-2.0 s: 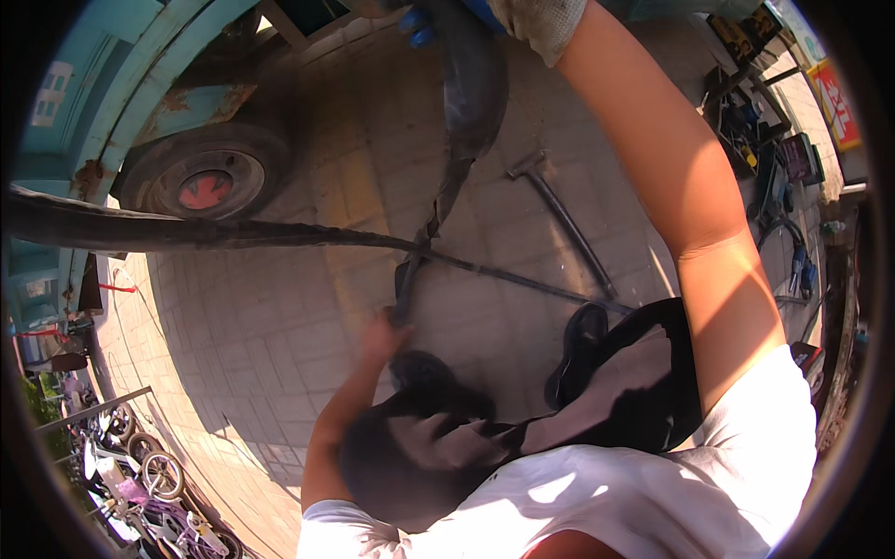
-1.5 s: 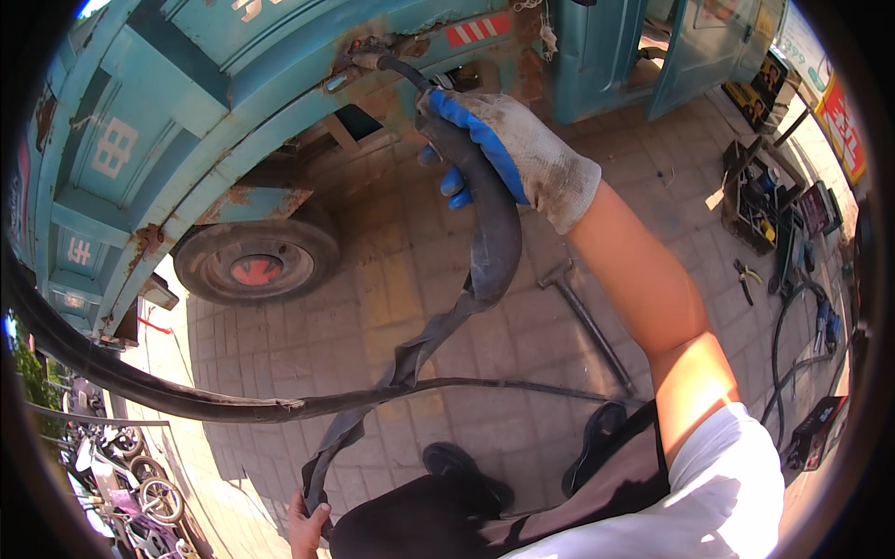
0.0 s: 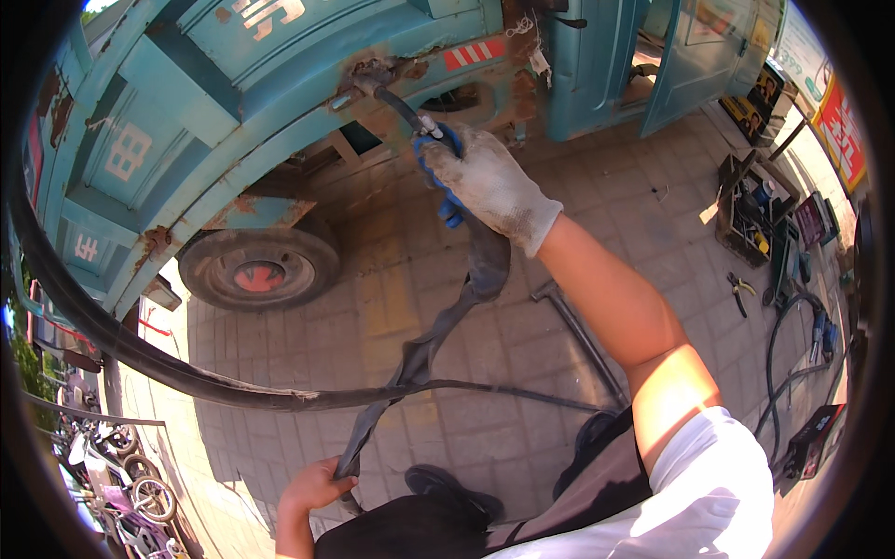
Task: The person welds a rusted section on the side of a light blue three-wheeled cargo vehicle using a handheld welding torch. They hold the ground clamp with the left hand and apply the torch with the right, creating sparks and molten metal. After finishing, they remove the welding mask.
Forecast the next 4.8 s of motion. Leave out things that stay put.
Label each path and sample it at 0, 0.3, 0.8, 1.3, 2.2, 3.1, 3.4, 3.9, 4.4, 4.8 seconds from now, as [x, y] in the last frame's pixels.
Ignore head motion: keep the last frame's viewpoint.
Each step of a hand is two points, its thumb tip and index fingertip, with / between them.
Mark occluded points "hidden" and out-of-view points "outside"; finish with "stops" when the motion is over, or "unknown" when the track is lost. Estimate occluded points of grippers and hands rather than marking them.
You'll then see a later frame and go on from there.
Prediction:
right hand: [422, 148]/[426, 160] [419, 148]/[424, 160] [438, 130]/[434, 153] [419, 131]/[421, 153] [423, 111]/[409, 140] [425, 121]/[418, 147] [418, 123]/[414, 152] [416, 126]/[415, 149] [434, 120]/[421, 141] [418, 121]/[417, 152]

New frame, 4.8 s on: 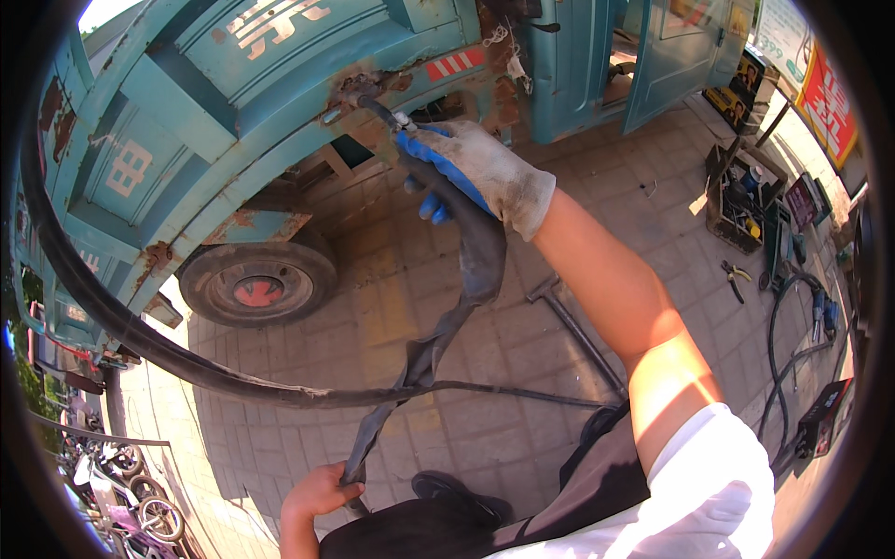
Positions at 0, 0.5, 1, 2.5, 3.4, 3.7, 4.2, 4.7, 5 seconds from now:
right hand: [404, 128]/[404, 158] [400, 132]/[403, 157] [405, 131]/[400, 154] [392, 149]/[409, 177] [405, 141]/[411, 170] [400, 149]/[409, 173] [402, 143]/[408, 172] [413, 142]/[416, 171] [402, 149]/[413, 175]

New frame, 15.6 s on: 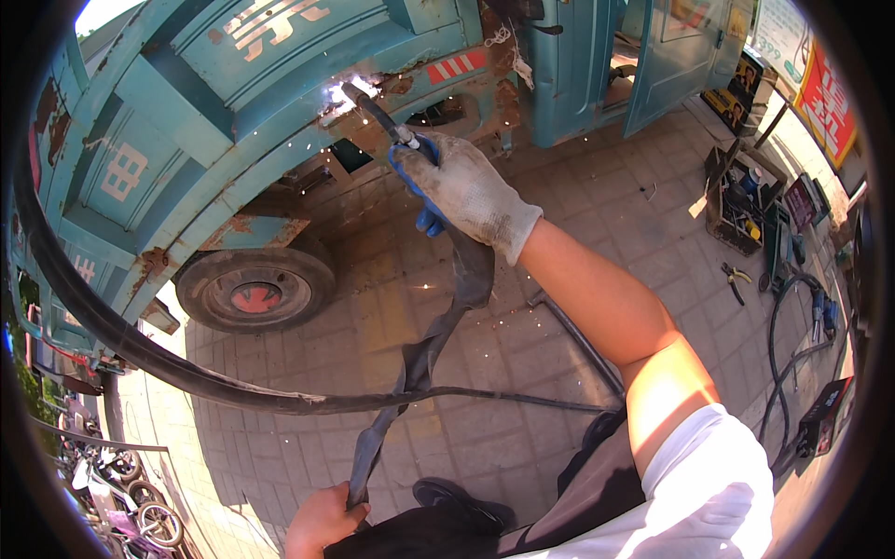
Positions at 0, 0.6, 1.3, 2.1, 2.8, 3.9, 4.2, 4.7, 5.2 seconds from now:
welding torch: [427, 169] [436, 175] [432, 173] [441, 174] [436, 174] [436, 169] stops
right hand: [394, 153]/[416, 178] [404, 159]/[423, 185] [398, 159]/[416, 181] [412, 157]/[427, 183] [405, 155]/[417, 180] [407, 150]/[421, 176] [408, 154]/[423, 179] [414, 148]/[425, 172] [412, 146]/[422, 173]

